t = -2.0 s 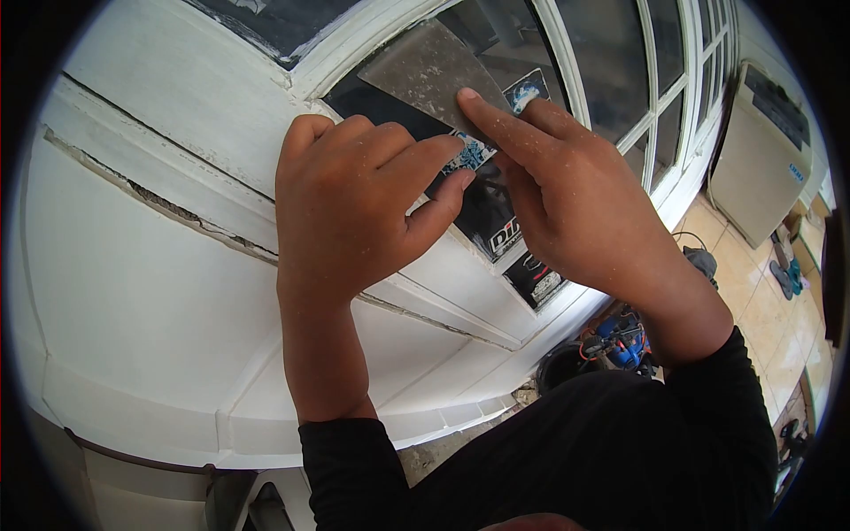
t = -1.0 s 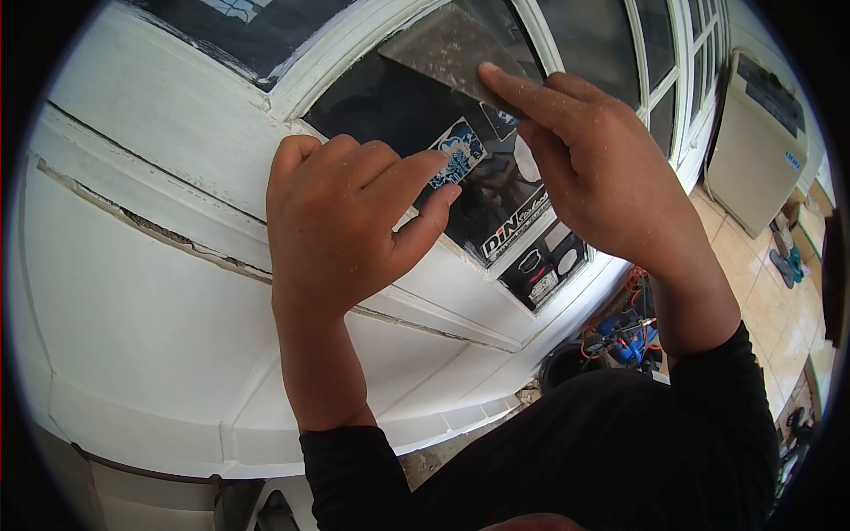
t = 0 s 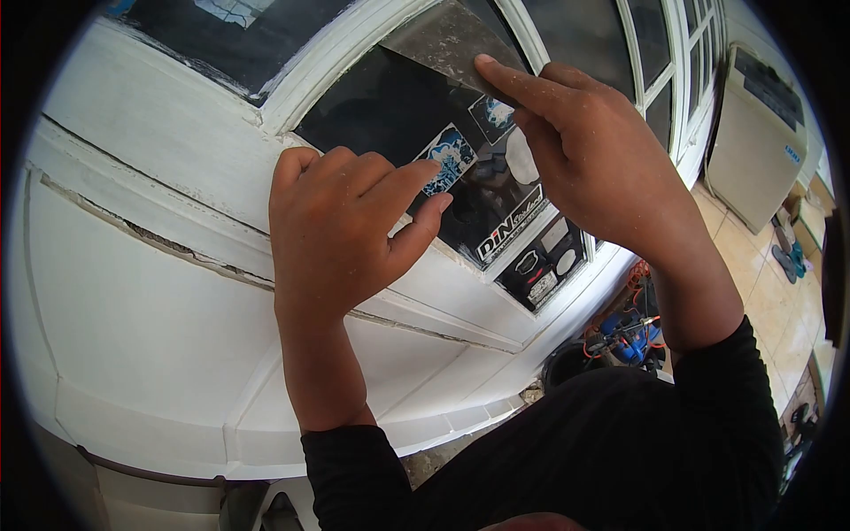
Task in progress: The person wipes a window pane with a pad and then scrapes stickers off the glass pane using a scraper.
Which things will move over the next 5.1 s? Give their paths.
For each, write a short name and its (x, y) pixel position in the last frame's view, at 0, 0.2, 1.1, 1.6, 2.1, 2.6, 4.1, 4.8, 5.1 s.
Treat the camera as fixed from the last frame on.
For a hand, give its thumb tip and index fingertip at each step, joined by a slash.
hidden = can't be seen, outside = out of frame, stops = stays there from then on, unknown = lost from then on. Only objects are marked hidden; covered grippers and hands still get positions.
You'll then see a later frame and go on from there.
metal scraper with pale handle: (487, 70) (492, 68) (489, 72) (489, 67) (496, 72) (497, 61) (499, 66) (501, 55) (503, 64)
right hand: (534, 113)/(486, 65) (538, 106)/(490, 58) (537, 115)/(487, 65) (539, 109)/(488, 61) (545, 113)/(496, 63) (548, 104)/(500, 57) (551, 97)/(504, 54) stops

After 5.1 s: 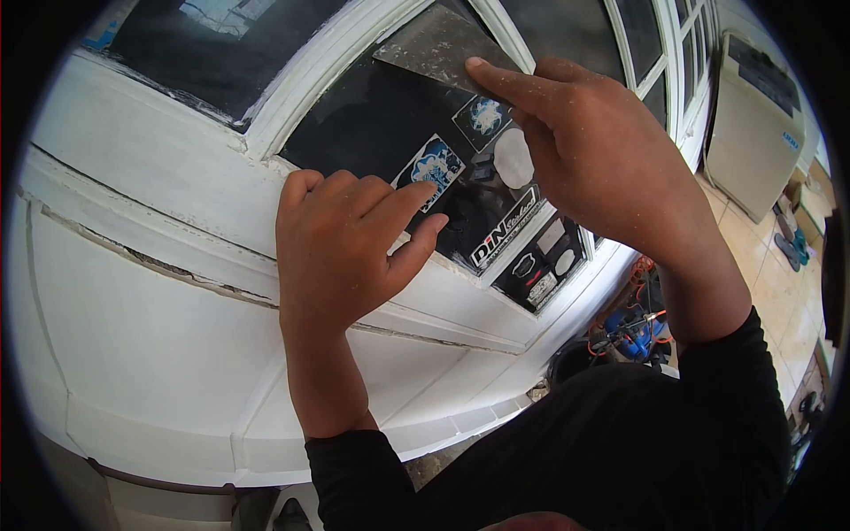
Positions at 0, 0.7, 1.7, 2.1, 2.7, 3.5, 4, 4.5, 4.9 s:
metal scraper with pale handle: (479, 73) (494, 68) (634, 268) (651, 233) (622, 295) (516, 396) (537, 391) (525, 385) (526, 395)
left hand: (421, 218)/(421, 191) (423, 217)/(419, 192) (422, 169)/(395, 99) (498, 390)/(485, 389) (642, 371)/(598, 337) (510, 401)/(529, 399) (530, 396)/(540, 389) (544, 388)/(556, 394) (524, 401)/(539, 400)
right hand: (534, 102)/(485, 62) (551, 107)/(504, 61) (662, 300)/(640, 265) (682, 254)/(654, 216) (651, 309)/(618, 269) (617, 277)/(541, 278) (746, 250)/(566, 282) (755, 309)/(571, 345) (740, 296)/(536, 351)

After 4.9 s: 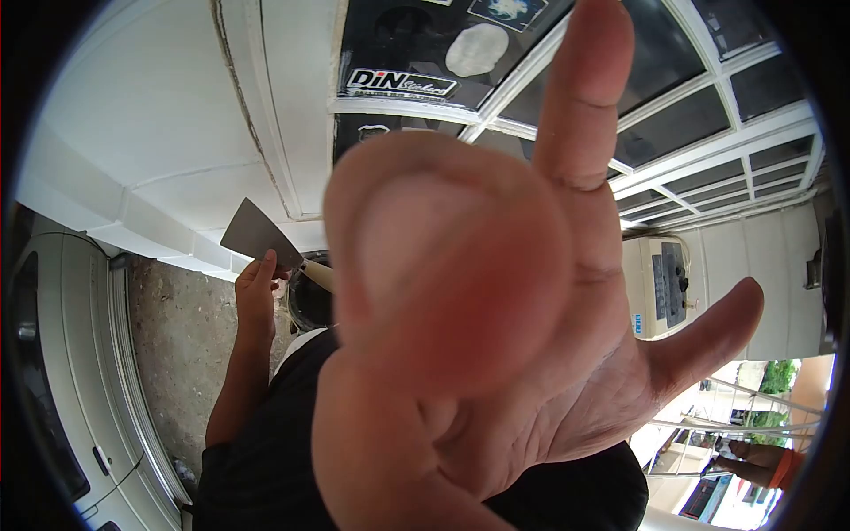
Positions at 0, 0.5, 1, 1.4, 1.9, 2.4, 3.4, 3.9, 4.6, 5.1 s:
metal scraper with pale handle: (276, 248) (252, 229) (335, 249) (415, 260) (407, 230) (503, 122) outside outside outside outside
left hand: (271, 252)/(284, 265) (270, 249)/(283, 259) (333, 257)/(342, 267) (400, 262)/(403, 280) (393, 249)/(383, 258) (373, 129)/(377, 89) (453, 14)/outside stops
right hand: (637, 255)/(406, 88) (523, 216)/(288, 88) (670, 306)/(572, 210) (435, 324)/(441, 248) (423, 288)/(429, 236) (490, 207)/(514, 159) (546, 65)/(574, 12) (549, 61)/(574, 4) (552, 56)/(579, 1) (556, 60)/(583, 6)

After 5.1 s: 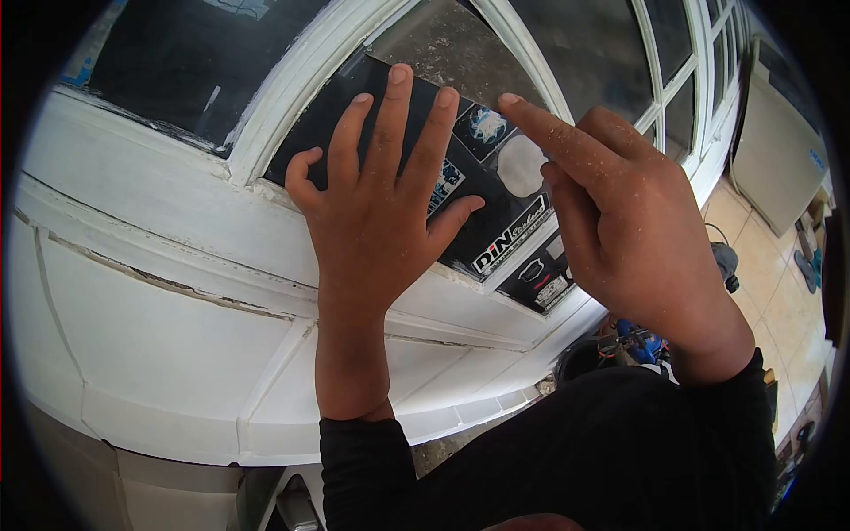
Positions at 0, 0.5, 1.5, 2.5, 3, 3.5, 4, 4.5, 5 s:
metal scraper with pale handle: (490, 80) (491, 71) (498, 71) (498, 67) (502, 74) (497, 77) (504, 79) (503, 80) (485, 120)
left hand: (474, 199)/(442, 101) (475, 198)/(446, 100) (480, 197)/(452, 100) (490, 199)/(464, 100) (491, 202)/(469, 103) (489, 199)/(469, 105) (492, 204)/(481, 112) (495, 208)/(483, 118) (488, 203)/(472, 118)
right hand: (568, 170)/(512, 105) (572, 160)/(518, 96) (579, 159)/(524, 97) (578, 155)/(523, 92) (574, 161)/(521, 93) (559, 180)/(514, 98) (570, 177)/(523, 97) (570, 175)/(522, 96) (565, 195)/(515, 129)

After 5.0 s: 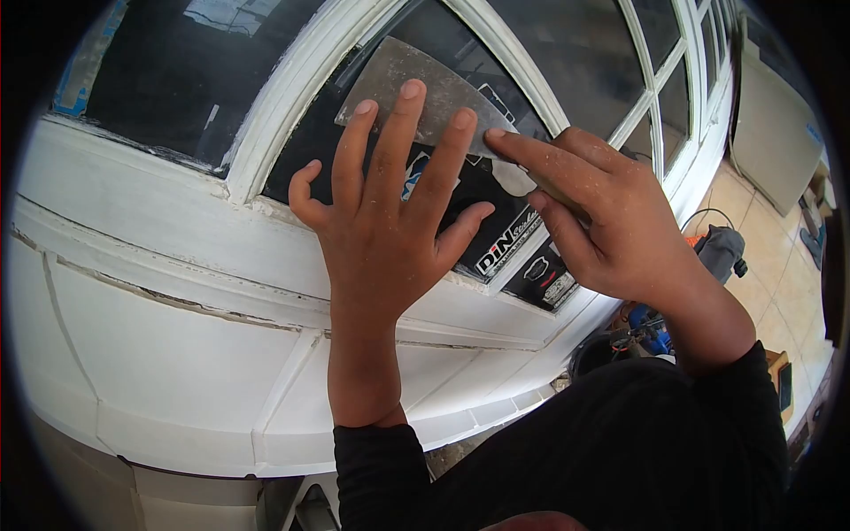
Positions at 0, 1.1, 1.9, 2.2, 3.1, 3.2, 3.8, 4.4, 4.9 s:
metal scraper with pale handle: (471, 122) (433, 126) (428, 133) (435, 126) (431, 125) (430, 125) (430, 125) (445, 115) (440, 113)
left hand: (483, 204)/(458, 121) (387, 155)/(397, 112) (385, 162)/(397, 118) (398, 161)/(404, 117) (407, 163)/(411, 120) (406, 161)/(409, 119) (404, 162)/(410, 119) (429, 165)/(428, 119) (427, 164)/(425, 118)
right hand: (558, 190)/(500, 129) (514, 215)/(455, 146) (509, 220)/(449, 148) (519, 214)/(457, 140) (515, 219)/(456, 147) (512, 216)/(454, 141) (511, 216)/(453, 141) (525, 202)/(468, 124) (519, 204)/(464, 131)

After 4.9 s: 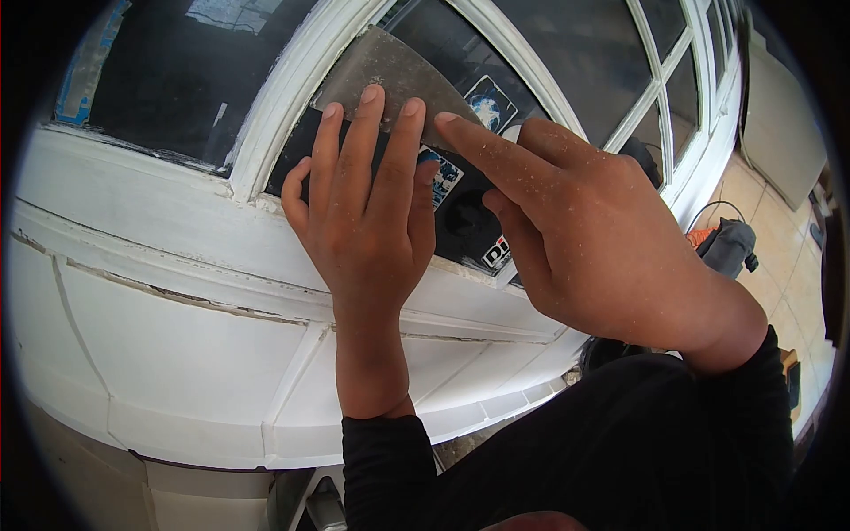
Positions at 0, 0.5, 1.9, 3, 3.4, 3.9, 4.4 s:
metal scraper with pale handle: (437, 108) (432, 109) (442, 98) (641, 308) (677, 298) (679, 284) (669, 298)
left hand: (426, 159)/(422, 112) (421, 159)/(417, 112) (427, 172)/(431, 122) (428, 200)/(373, 159) (625, 284)/(618, 252) (557, 346)/(562, 353) (557, 349)/(559, 351)
right hand: (519, 197)/(460, 125) (515, 199)/(459, 122) (531, 191)/(465, 111) (682, 346)/(663, 311) (719, 322)/(699, 296) (717, 295)/(694, 276) (706, 317)/(686, 289)

